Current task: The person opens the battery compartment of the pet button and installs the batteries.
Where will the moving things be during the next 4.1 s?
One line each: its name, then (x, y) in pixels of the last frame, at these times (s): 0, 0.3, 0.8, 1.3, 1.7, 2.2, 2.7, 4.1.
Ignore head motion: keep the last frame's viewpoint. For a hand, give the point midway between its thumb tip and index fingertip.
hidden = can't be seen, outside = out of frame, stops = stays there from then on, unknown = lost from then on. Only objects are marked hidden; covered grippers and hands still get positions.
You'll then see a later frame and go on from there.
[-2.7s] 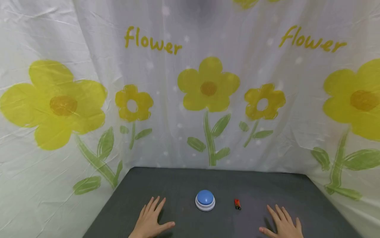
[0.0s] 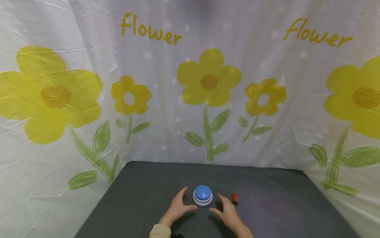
right hand: (210, 201) (209, 201) (208, 198) (205, 197) (205, 198) (204, 198) (205, 195) (210, 191)

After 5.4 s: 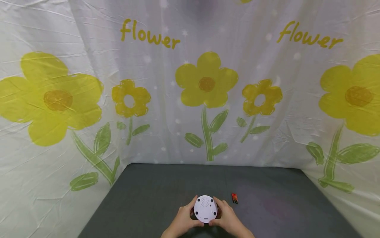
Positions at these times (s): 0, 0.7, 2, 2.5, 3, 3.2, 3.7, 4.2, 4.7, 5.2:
right hand: (207, 209) (207, 215) (204, 220) (204, 222) (204, 223) (204, 223) (204, 222) (202, 219) (202, 222) (202, 223)

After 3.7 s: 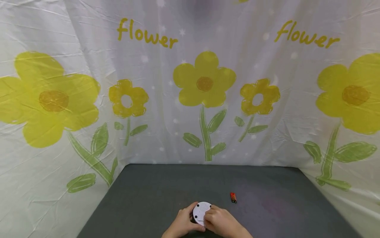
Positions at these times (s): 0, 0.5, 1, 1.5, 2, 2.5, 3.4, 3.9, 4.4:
white battery cover: (202, 218) (202, 216) (203, 215) (203, 215) (233, 210) (257, 203) (264, 207) (263, 207) hidden
right hand: (203, 222) (200, 219) (201, 223) (201, 223) (227, 210) (253, 205) (261, 208) (258, 206) (242, 196)

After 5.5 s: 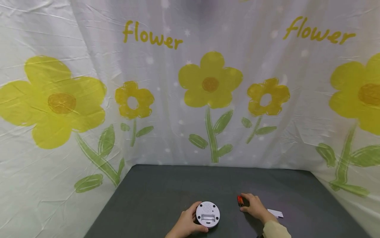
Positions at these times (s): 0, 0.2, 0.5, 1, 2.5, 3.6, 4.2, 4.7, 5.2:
red and black battery: (242, 200) (242, 201) (243, 202) (245, 200) (222, 207) (208, 216) stops
right hand: (237, 201) (236, 202) (237, 203) (239, 200) (218, 208) (206, 215) (206, 215) (212, 211) (212, 215)

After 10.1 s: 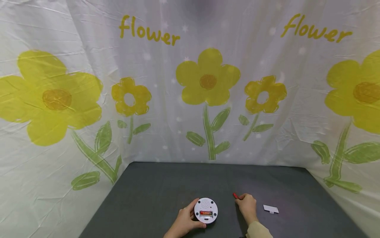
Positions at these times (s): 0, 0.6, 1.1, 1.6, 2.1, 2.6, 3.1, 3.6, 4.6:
red and black battery: (236, 196) (236, 196) (236, 196) (239, 196) (233, 199) (222, 201) (209, 207) (203, 211) (205, 215)
right hand: (234, 200) (235, 198) (234, 197) (236, 193) (230, 194) (216, 195) (203, 203) (198, 210) (201, 206)

